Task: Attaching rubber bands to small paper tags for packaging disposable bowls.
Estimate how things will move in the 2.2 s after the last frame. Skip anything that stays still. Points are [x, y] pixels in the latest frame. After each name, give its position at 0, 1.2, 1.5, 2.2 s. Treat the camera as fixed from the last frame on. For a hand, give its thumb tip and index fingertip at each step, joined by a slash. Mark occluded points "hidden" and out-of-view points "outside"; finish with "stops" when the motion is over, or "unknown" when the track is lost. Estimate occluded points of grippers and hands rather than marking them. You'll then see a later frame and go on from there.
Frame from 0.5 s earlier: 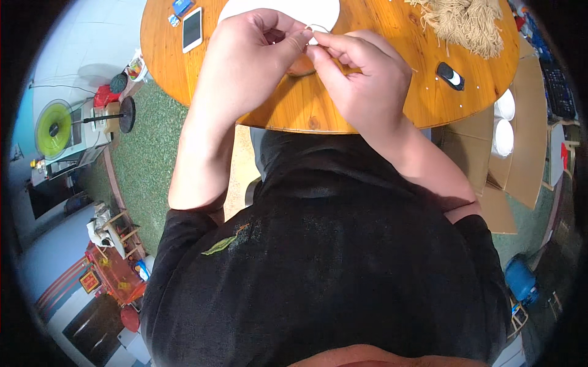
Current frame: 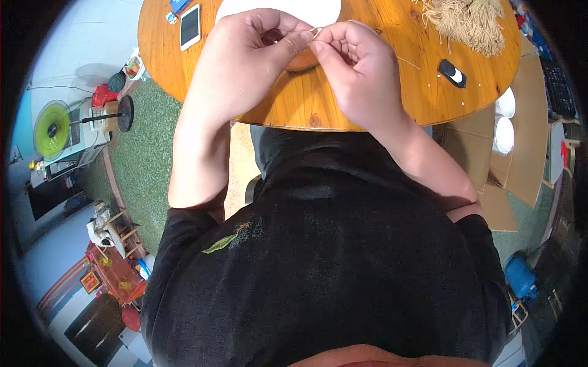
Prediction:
small white paper tag: [278, 40] [282, 46] [274, 44] [301, 49]
left hand: [302, 36]/[302, 34] [313, 50]/[307, 45] [311, 42]/[309, 41] [299, 37]/[305, 41]
right hand: [314, 49]/[321, 51] [324, 42]/[321, 46] [324, 40]/[322, 45] [317, 57]/[321, 53]

